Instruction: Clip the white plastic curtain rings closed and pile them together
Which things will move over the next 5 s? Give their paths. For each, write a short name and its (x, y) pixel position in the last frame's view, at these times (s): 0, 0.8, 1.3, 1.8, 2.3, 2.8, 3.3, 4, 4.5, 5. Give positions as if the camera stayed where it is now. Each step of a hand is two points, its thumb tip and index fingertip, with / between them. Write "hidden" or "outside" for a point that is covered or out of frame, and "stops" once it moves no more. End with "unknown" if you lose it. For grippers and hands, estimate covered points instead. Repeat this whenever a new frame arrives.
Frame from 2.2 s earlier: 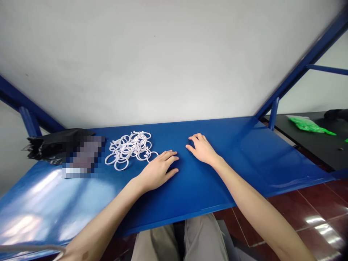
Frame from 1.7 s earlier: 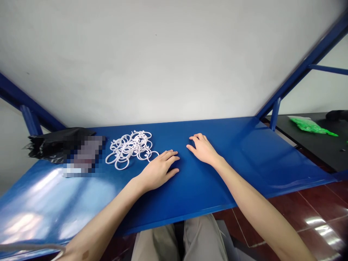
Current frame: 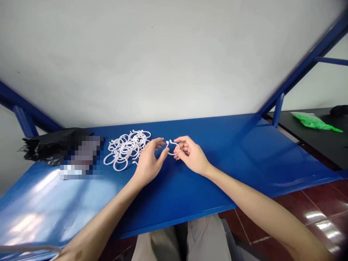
white plastic curtain ring: (173, 148) (172, 158) (200, 140) stops
white plastic curtain ring: hidden hidden hidden (154, 147) (171, 150) (171, 154) (171, 156) (184, 146) (198, 140) (198, 141)
white plastic curtain ring: hidden hidden hidden hidden hidden hidden (156, 147) (156, 147) (157, 147) (175, 151)
left hand: (168, 148)/(165, 140) (170, 155)/(171, 158) (145, 143)/(140, 144) (152, 142)/(149, 148) (171, 151)/(167, 151) (169, 151)/(169, 152) (168, 154)/(170, 157) (159, 148)/(159, 146) (157, 150)/(158, 150) (168, 155)/(170, 153)
right hand: (175, 150)/(175, 143) (174, 155)/(171, 158) (202, 136)/(199, 137) (179, 145)/(178, 144) (176, 148)/(175, 149) (174, 152)/(172, 153) (175, 155)/(172, 158) (184, 142)/(179, 141) (198, 136)/(197, 132) (177, 148)/(175, 147)

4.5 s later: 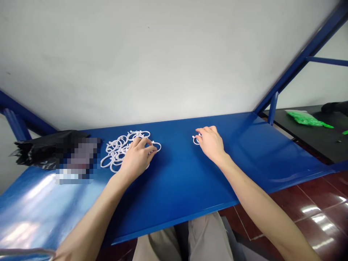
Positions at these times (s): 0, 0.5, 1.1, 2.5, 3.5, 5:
white plastic curtain ring: (156, 147) (174, 150) (172, 154) (194, 138) (199, 138) (199, 138)
left hand: (156, 150)/(157, 151) (167, 155)/(169, 153) (168, 154)/(168, 153) (146, 147)/(151, 144) (164, 152)/(164, 151) (166, 149)/(166, 152)
right hand: (196, 135)/(195, 131) (176, 148)/(173, 147) (173, 154)/(170, 153) (194, 133)/(192, 135) (168, 159)/(167, 154) (172, 153)/(168, 149)

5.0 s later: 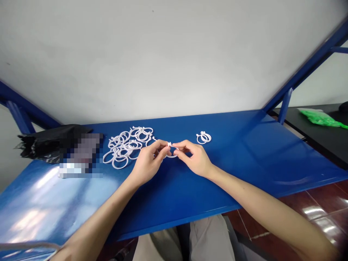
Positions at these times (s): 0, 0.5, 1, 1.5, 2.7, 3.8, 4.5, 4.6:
white plastic curtain ring: (171, 151) (172, 154) (197, 134) (200, 135) (203, 137) (203, 137) hidden hidden
white plastic curtain ring: (151, 144) (151, 144) (160, 153) (164, 146) (176, 144) (172, 153) (194, 139) (200, 137)
left hand: (169, 147)/(169, 150) (167, 152)/(170, 155) (167, 154)/(163, 151) (166, 149)/(165, 150) (132, 131)/(119, 128) (171, 148)/(171, 150) (148, 142)/(154, 140) (147, 143)/(152, 141)
right hand: (175, 151)/(171, 147) (175, 155)/(171, 156) (198, 130)/(194, 128) (194, 132)/(192, 131) (182, 143)/(179, 140) (175, 152)/(172, 151) (194, 134)/(191, 134) (201, 132)/(198, 131)

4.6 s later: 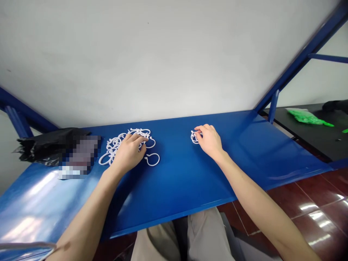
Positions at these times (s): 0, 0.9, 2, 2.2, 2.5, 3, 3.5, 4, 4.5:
white plastic curtain ring: (150, 143) (172, 147) (172, 153) (172, 154) (173, 153) (196, 133) (192, 129) stops
white plastic curtain ring: (153, 159) hidden hidden hidden hidden (157, 157) (169, 157) (171, 153) (173, 153)
left hand: (145, 144)/(149, 141) (172, 154)/(174, 154) (169, 151)/(170, 155) (167, 153)/(169, 156) (168, 152)/(170, 152) (155, 151)/(155, 154) (169, 153)/(170, 152) stops
right hand: (197, 132)/(194, 131) (176, 146)/(176, 142) (174, 150)/(173, 153) (175, 152)/(172, 155) (173, 150)/(171, 152) (200, 128)/(198, 130) (172, 153)/(170, 147) (172, 151)/(173, 152) (174, 148)/(172, 151)

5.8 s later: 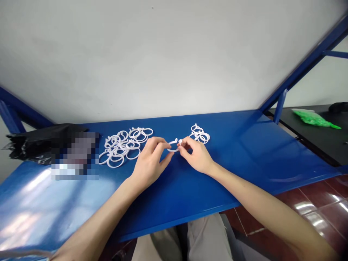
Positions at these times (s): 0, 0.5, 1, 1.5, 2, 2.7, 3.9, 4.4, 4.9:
white plastic curtain ring: (173, 146) (175, 153) (174, 152) (176, 151) (196, 132) hidden hidden hidden hidden
white plastic curtain ring: hidden hidden hidden hidden hidden (166, 146) (173, 152) (198, 132) hidden
white plastic curtain ring: hidden hidden hidden hidden hidden hidden (151, 147) (151, 148) (164, 148)
left hand: (171, 151)/(170, 148) (172, 150)/(173, 149) (170, 149)/(172, 148) (170, 148)/(171, 147) (141, 139)/(140, 142) (168, 151)/(167, 153) (169, 151)/(169, 152) (144, 152)/(150, 147) (164, 151)/(163, 152)
right hand: (178, 147)/(178, 149) (176, 151)/(176, 154) (175, 150)/(175, 153) (177, 147)/(173, 148) (200, 130)/(198, 129) (176, 147)/(174, 147) (175, 151)/(172, 152) (201, 129)/(198, 126) (184, 141)/(180, 136)

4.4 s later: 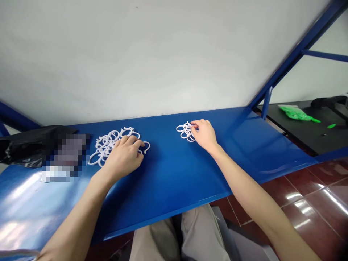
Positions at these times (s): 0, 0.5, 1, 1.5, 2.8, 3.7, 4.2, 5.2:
white plastic curtain ring: (144, 146) (156, 146) (165, 151) (171, 144) hidden hidden hidden hidden
white plastic curtain ring: hidden hidden hidden hidden (165, 145) (168, 148) (171, 141) (174, 130)
white plastic curtain ring: hidden hidden hidden hidden (159, 145) (158, 147) (150, 144) (170, 146)
left hand: (138, 151)/(144, 145) (156, 148)/(156, 150) (161, 147)/(161, 151) (156, 144)/(156, 144) (166, 155)/(166, 156) (158, 150)/(156, 152) (152, 146)/(150, 146) (161, 147)/(161, 146)
right hand: (193, 126)/(191, 124) (176, 138)/(172, 133) (167, 149)/(165, 151) (171, 140)/(167, 141) (166, 148)/(164, 149) (170, 145)/(167, 144) (174, 139)/(171, 136) (172, 141)/(167, 141)

